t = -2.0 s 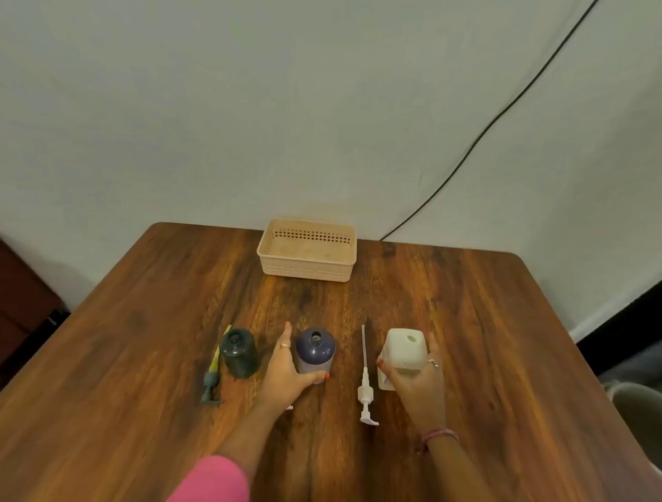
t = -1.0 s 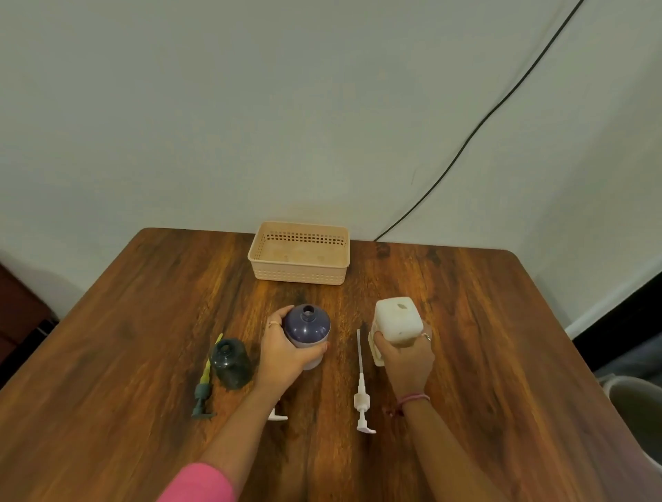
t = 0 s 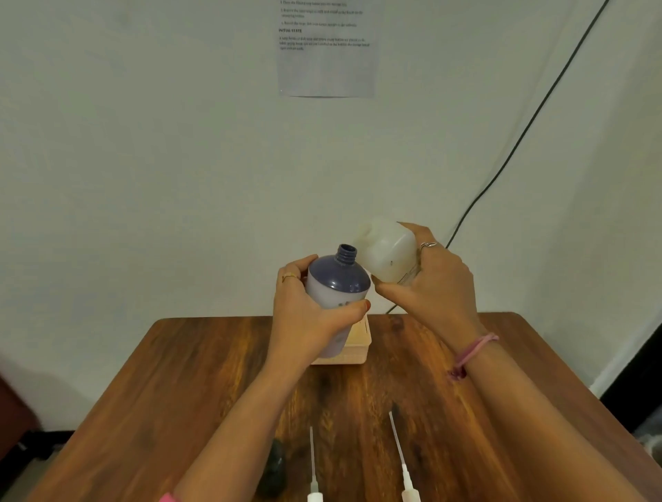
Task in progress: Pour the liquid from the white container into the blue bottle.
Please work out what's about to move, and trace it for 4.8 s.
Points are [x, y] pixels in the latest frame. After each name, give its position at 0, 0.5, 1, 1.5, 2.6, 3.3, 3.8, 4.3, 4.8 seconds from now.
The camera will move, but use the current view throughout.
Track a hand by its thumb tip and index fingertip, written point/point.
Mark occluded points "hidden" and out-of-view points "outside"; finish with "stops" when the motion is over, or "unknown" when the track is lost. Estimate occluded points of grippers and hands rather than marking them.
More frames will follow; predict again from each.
white square plastic container: [391, 254] [385, 230] [388, 226] stops
blue-topped bottle: [335, 299] [326, 283] [328, 281] [330, 282] [329, 284] [331, 285] [330, 287] stops
left hand: [366, 304]/[320, 255] [360, 289]/[310, 238] [361, 288]/[311, 238] [365, 290]/[314, 238] [366, 292]/[314, 243] [367, 293]/[315, 242] [367, 295]/[314, 245] stops
right hand: [370, 277]/[394, 224] [372, 259]/[388, 197] [380, 256]/[391, 192] [381, 255]/[394, 192] [385, 252]/[393, 192] [388, 252]/[393, 194] stops

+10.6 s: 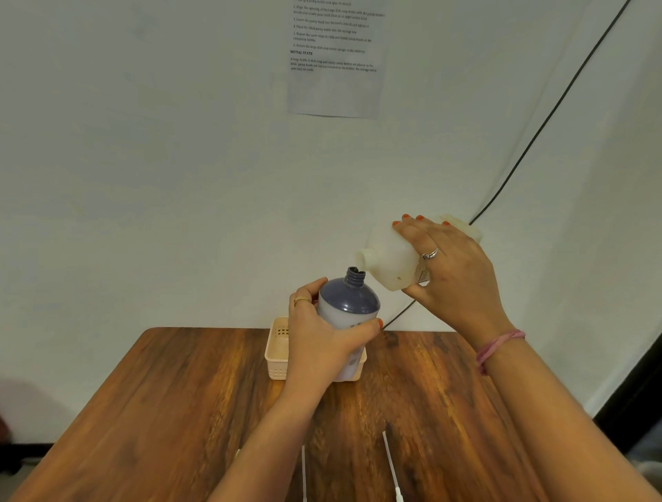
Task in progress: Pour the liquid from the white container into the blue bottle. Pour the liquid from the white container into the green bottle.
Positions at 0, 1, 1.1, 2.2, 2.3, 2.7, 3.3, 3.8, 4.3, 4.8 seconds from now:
white square plastic container: [407, 252] [418, 297] [423, 305] [457, 448] [457, 452] [449, 467] [449, 475] [449, 474] [450, 454] [426, 363]
blue-topped bottle: [348, 321] [359, 346] [359, 353] [362, 473] [361, 475] [356, 487] stops
green translucent bottle: hidden hidden hidden [264, 492] [264, 492] [264, 492] [264, 492] [264, 492] [273, 458] [319, 369]
left hand: [384, 326]/[329, 278] [388, 353]/[342, 303] [387, 364]/[343, 313] [386, 488]/[345, 437] [385, 492]/[344, 441] outside/[341, 455] outside/[311, 453] outside/[226, 467] [296, 462]/[258, 433] [338, 379]/[303, 342]
right hand: [398, 276]/[401, 226] [402, 319]/[422, 270] [405, 323]/[430, 281] [436, 452]/[473, 432] [435, 457]/[473, 437] [429, 473]/[465, 453] [428, 478]/[466, 456] [427, 477]/[464, 459] [428, 450]/[464, 436] [405, 368]/[440, 339]

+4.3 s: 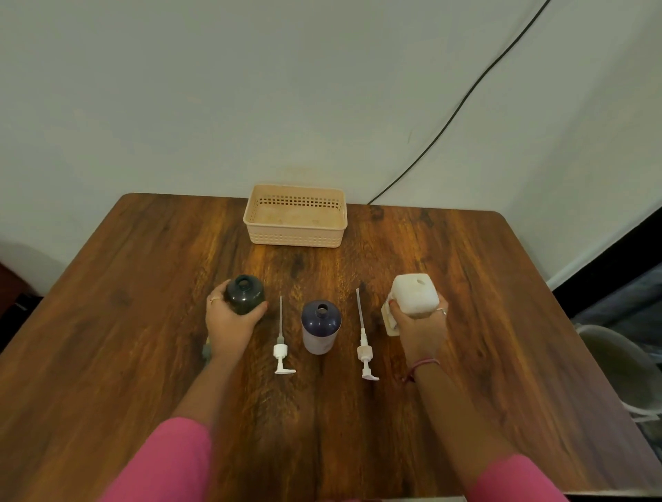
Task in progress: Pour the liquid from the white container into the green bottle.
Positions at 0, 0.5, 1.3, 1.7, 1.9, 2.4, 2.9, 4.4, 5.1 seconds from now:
white square plastic container: [412, 302] [398, 216] [369, 65] [370, 49] [375, 43] [385, 34] [389, 24] [395, 16] [395, 12]
green translucent bottle: [244, 298] [279, 215] [286, 121] [287, 115] [286, 115] [293, 120] stops
left hand: [267, 302]/[231, 280] [301, 226]/[265, 189] [317, 132]/[273, 75] [321, 126]/[275, 68] [321, 127]/[274, 69] [325, 132]/[279, 73] stops
right hand: [392, 298]/[428, 290] [375, 220]/[417, 193] [357, 97]/[377, 11] [360, 86]/outside [362, 81]/outside [368, 77]/outside [372, 70]/outside [382, 56]/outside [385, 50]/outside

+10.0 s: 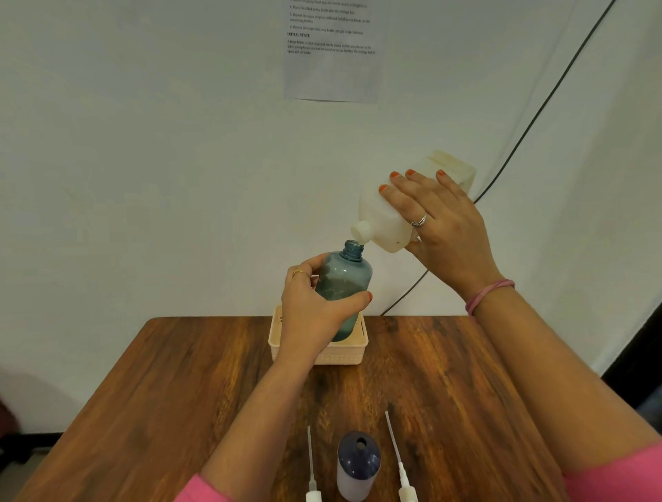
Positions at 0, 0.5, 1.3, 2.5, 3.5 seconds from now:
white square plastic container: [408, 203] [405, 202] [405, 198] [405, 195] [403, 241]
right hand: [400, 221]/[392, 181] [398, 219]/[388, 181] [397, 209]/[387, 181] [398, 206]/[383, 181] [385, 263]/[397, 215]

